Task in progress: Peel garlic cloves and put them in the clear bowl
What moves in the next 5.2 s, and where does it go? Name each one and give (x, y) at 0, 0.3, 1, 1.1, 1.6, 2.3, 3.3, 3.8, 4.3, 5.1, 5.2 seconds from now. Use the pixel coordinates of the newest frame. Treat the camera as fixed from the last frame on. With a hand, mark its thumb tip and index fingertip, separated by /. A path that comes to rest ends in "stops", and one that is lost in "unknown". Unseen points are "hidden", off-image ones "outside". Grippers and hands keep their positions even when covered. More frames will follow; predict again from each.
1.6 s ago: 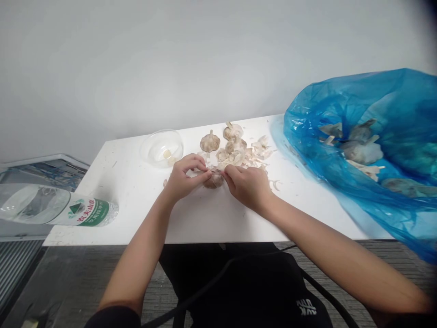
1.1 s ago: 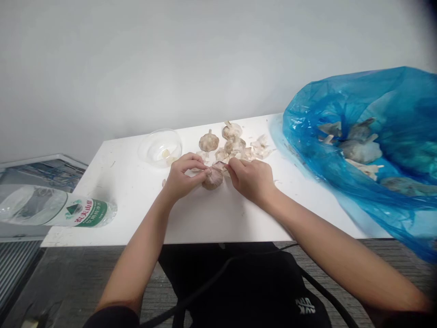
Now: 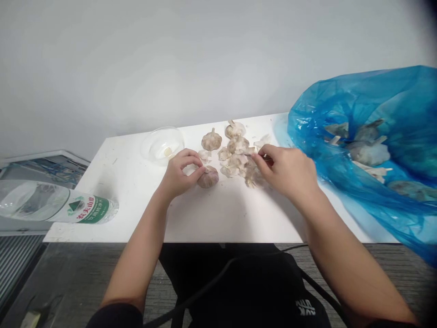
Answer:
small metal tweezers: (258, 156) (271, 158) (285, 137) (277, 158) (281, 160) (237, 167) (215, 172) (215, 171) (212, 169) (214, 165) (214, 165)
papery piece of garlic skin: (251, 159) (260, 162) (268, 137) (271, 155) (274, 155) hidden hidden hidden hidden hidden hidden
left hand: (205, 168)/(203, 171) (205, 168)/(203, 171) (204, 168)/(203, 171) (204, 168)/(203, 170) (204, 168)/(203, 171) (216, 168)/(214, 167) (203, 166)/(200, 169) (205, 168)/(203, 170) stops
right hand: (257, 157)/(264, 163) (275, 158)/(283, 165) (288, 143)/(294, 151) (282, 152)/(290, 158) (284, 152)/(294, 166) (244, 165)/(258, 179) (219, 173)/(224, 177) (218, 172)/(223, 176) (216, 171)/(221, 176) (221, 167)/(223, 172) (222, 166)/(224, 171)

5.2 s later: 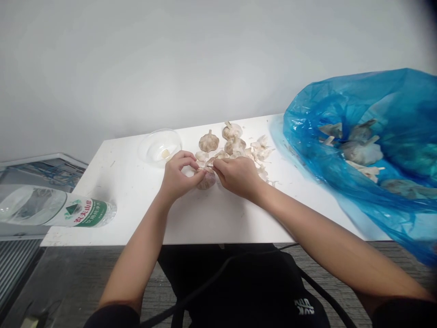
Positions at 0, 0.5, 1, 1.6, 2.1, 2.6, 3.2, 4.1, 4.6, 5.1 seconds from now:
small metal tweezers: (211, 167) (222, 158) (227, 155) (242, 151) (226, 162) (214, 170) (215, 177) stops
left hand: (204, 171)/(198, 173) (198, 171)/(194, 173) (193, 173)/(189, 175) (195, 171)/(191, 175) (197, 169)/(196, 172) (199, 167)/(198, 169) (195, 165)/(196, 167) stops
right hand: (219, 168)/(221, 173) (229, 162)/(230, 164) (239, 161)/(237, 160) (249, 153)/(249, 158) (230, 161)/(230, 163) (220, 169)/(219, 172) (219, 176)/(220, 180) (217, 174)/(221, 181) (217, 174)/(220, 180) (223, 176)/(222, 182)

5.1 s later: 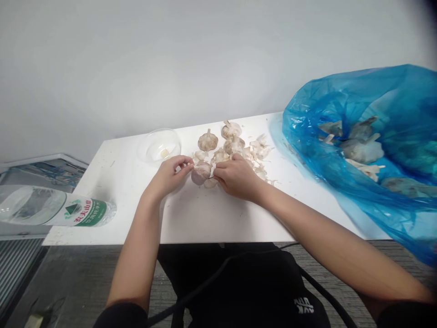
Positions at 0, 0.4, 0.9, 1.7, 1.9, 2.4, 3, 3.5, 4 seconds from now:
small metal tweezers: (212, 178) (212, 177) (209, 189) (217, 167) (215, 168) (214, 172) (214, 172) (212, 173) (212, 177)
right hand: (222, 175)/(221, 182) (222, 176)/(220, 183) (222, 185)/(220, 191) (222, 165)/(227, 171) (220, 167)/(225, 172) (220, 168)/(223, 174) (217, 170)/(221, 174) (219, 168)/(223, 178) (221, 172)/(224, 181)

